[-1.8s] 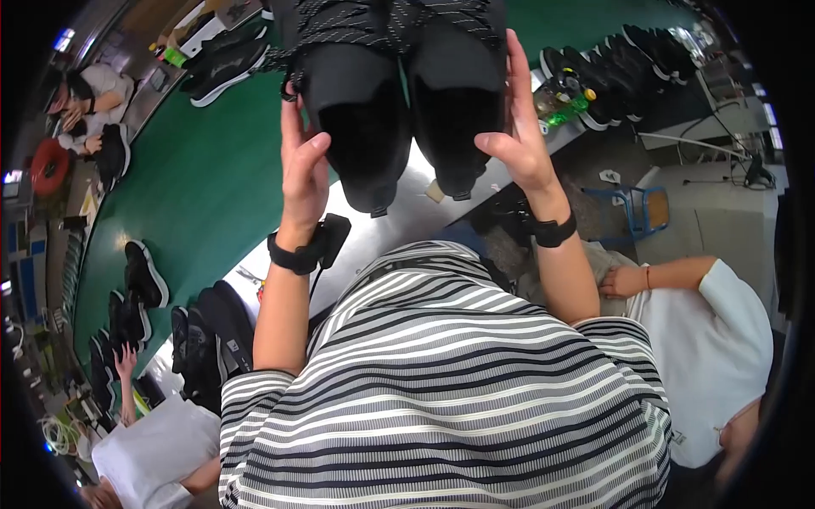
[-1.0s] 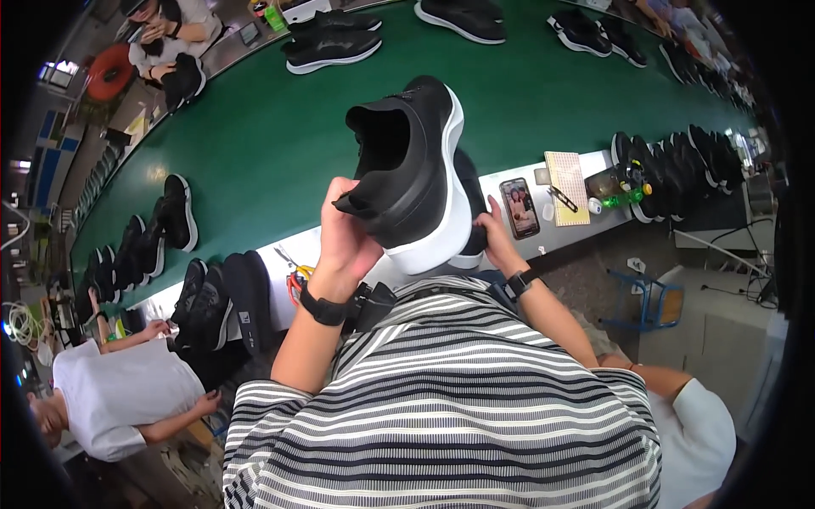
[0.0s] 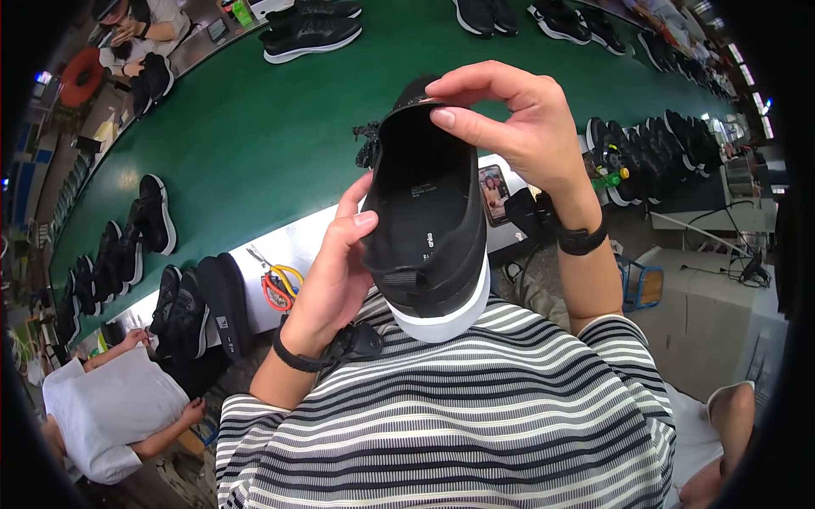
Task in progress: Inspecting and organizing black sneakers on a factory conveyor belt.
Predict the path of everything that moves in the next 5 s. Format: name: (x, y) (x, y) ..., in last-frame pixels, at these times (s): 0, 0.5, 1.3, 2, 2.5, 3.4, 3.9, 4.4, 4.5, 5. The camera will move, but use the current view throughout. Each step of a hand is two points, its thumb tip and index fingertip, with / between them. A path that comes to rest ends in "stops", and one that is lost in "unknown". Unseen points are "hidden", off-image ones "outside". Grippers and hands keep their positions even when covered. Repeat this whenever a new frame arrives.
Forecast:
black sneaker with white sole: (427, 210) (426, 210) (366, 182) (365, 213) (367, 212) (359, 213) (358, 191) (331, 137) (322, 127) (297, 78)
black sneaker with white sole: hidden hidden (430, 218) (405, 197) (406, 199) (393, 197) (394, 183) (333, 168) (318, 160) (268, 106)
left hand: (366, 210)/(378, 175) (365, 207)/(378, 177) (333, 243)/(310, 175) (368, 258)/(345, 229) (374, 258)/(351, 233) (366, 258)/(350, 233) (324, 213)/(328, 208) (277, 174)/(265, 166) (267, 170)/(253, 163) (252, 153)/(238, 150)
right hand: (443, 119)/(438, 93) (438, 102)/(430, 98) (439, 170)/(438, 149) (426, 240)/(423, 200) (432, 250)/(433, 204) (406, 242)/(374, 235) (392, 200)/(386, 198) (352, 147)/(344, 140) (336, 139)/(333, 132) (281, 79)/(292, 74)

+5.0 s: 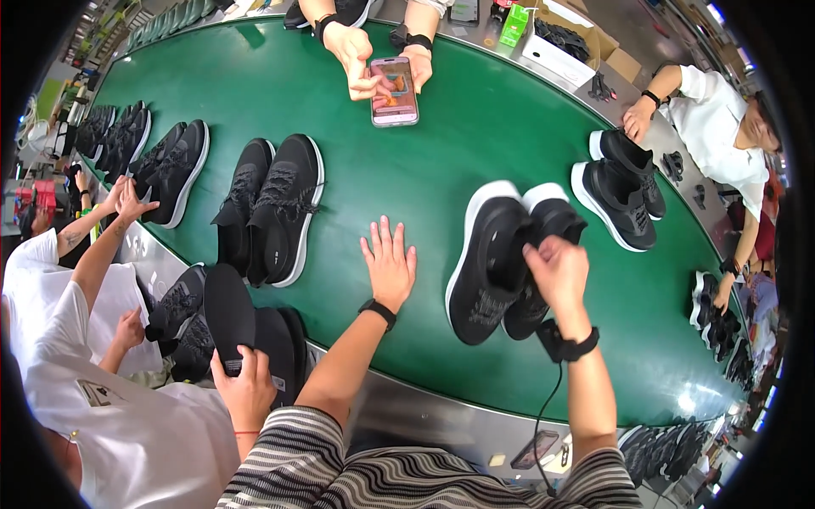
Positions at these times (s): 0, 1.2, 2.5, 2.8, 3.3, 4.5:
black sneaker with white sole: (540, 261) (562, 162) (560, 178) (526, 124) (499, 103) (499, 103)
black sneaker with white sole: (486, 261) (518, 138) (521, 145) (511, 173) (514, 148) (532, 155)
right hand: (530, 249)/(543, 259) (463, 333)/(475, 307) (549, 127)/(562, 130) (541, 144)/(539, 135) (507, 128)/(510, 107) (404, 393)/(409, 375)

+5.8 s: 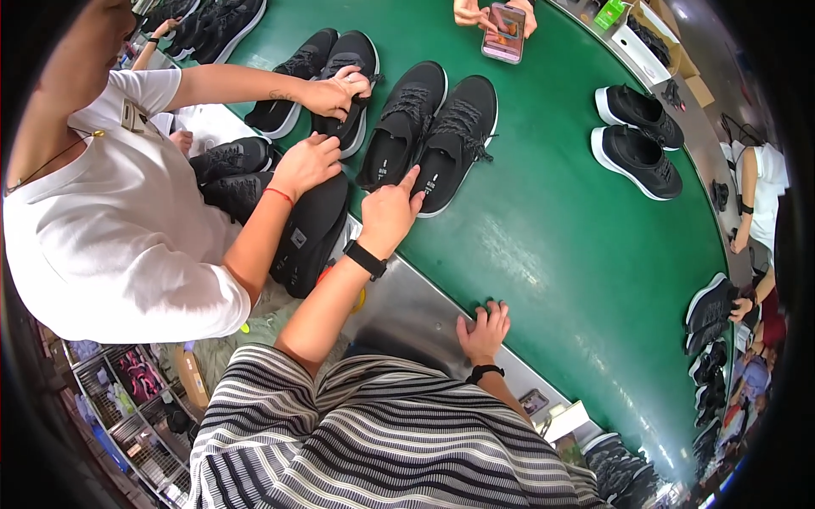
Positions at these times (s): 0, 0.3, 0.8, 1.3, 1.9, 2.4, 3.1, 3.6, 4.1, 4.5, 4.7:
black sneaker with white sole: (402, 125) (402, 125) (402, 125) (406, 127) (400, 68) (382, 61) (406, 72) (431, 98) (429, 120) (441, 130) (453, 132)
black sneaker with white sole: (455, 143) (455, 143) (455, 143) (454, 143) (462, 92) (454, 92) (472, 116) (488, 139) (502, 162) (512, 169) (522, 170)
left hand: (421, 196)/(414, 169) (428, 205)/(414, 180) (366, 195)/(356, 201) (377, 185)/(371, 160) (332, 152)/(354, 119) (312, 161)/(338, 115) (334, 154)/(374, 140) (359, 158)/(397, 153) (362, 166)/(403, 163) (378, 176)/(417, 173) (388, 175)/(422, 174)
right hand: (463, 318)/(479, 309) (461, 316)/(478, 308) (490, 272)/(501, 265) (440, 184)/(469, 168) (423, 158)/(514, 138) (400, 175)/(508, 146) (426, 170)/(519, 155) unknown

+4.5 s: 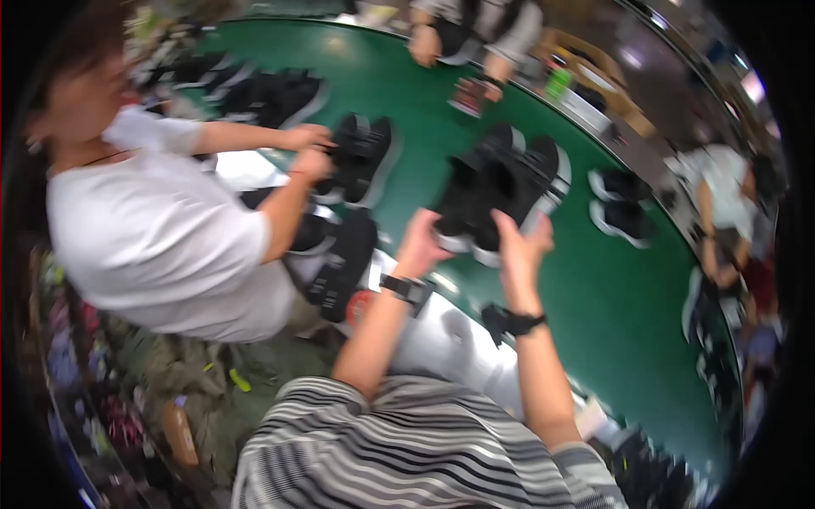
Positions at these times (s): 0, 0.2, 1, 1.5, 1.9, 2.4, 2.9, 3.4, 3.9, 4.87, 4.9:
black sneaker with white sole: (474, 185) (479, 186) (480, 191) (522, 183) (576, 179) (605, 176) (623, 142) stops
black sneaker with white sole: (522, 197) (526, 199) (529, 206) (554, 214) (572, 219) (590, 210) (596, 173) stops
left hand: (437, 213)/(458, 215) (444, 213)/(461, 216) (438, 210)/(454, 215) (467, 204)/(469, 192) (519, 173)/(525, 163) (556, 161)/(568, 156) (538, 191)/(540, 189) (495, 198)/(490, 198) (487, 234)/(484, 215) (443, 303)/(462, 251) (443, 304)/(462, 252)
right hand: (500, 217)/(543, 213) (509, 216)/(548, 218) (510, 216)/(548, 213) (528, 234)/(564, 237) (535, 229)/(556, 247) (552, 208)/(570, 235) (555, 206)/(565, 222) (580, 206)/(587, 205) (480, 365)/(506, 330) (465, 379)/(505, 335) (465, 378)/(505, 335)

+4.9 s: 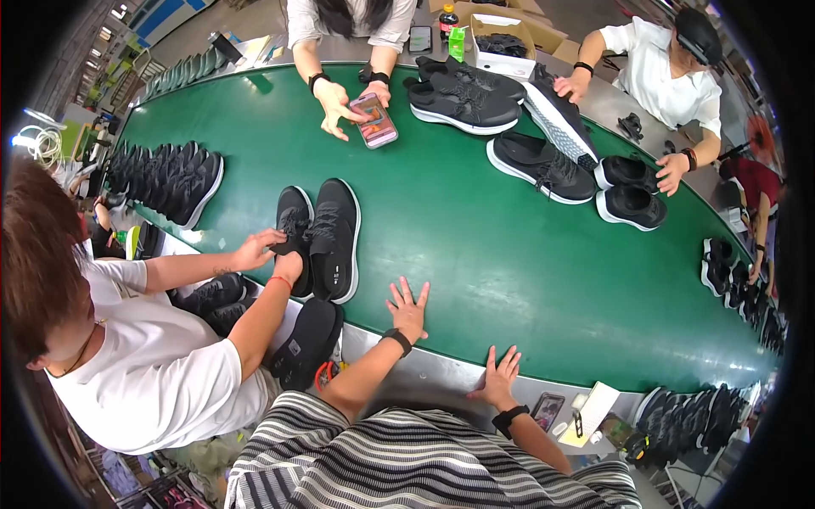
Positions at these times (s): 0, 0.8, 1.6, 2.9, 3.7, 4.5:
right hand: (466, 399)/(495, 347) (461, 399)/(504, 346) (457, 397)/(511, 349) (502, 337)/(514, 318) (509, 336)/(521, 322) (512, 338)/(527, 323)

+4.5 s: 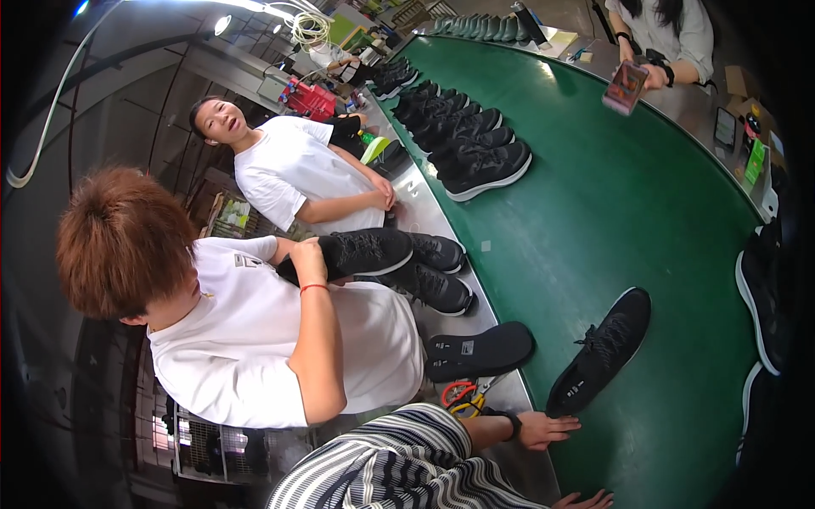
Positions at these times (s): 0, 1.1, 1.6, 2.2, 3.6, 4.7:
left hand: (542, 448)/(566, 436) (545, 445)/(560, 444) (535, 442)/(553, 441) (544, 439)/(559, 443) (541, 439)/(553, 446) (541, 443)/(553, 447)
right hand: (585, 490)/(605, 489) (572, 486)/(604, 491) (574, 500)/(603, 499) (580, 498)/(606, 498) (579, 501)/(604, 504) (579, 501)/(602, 507)

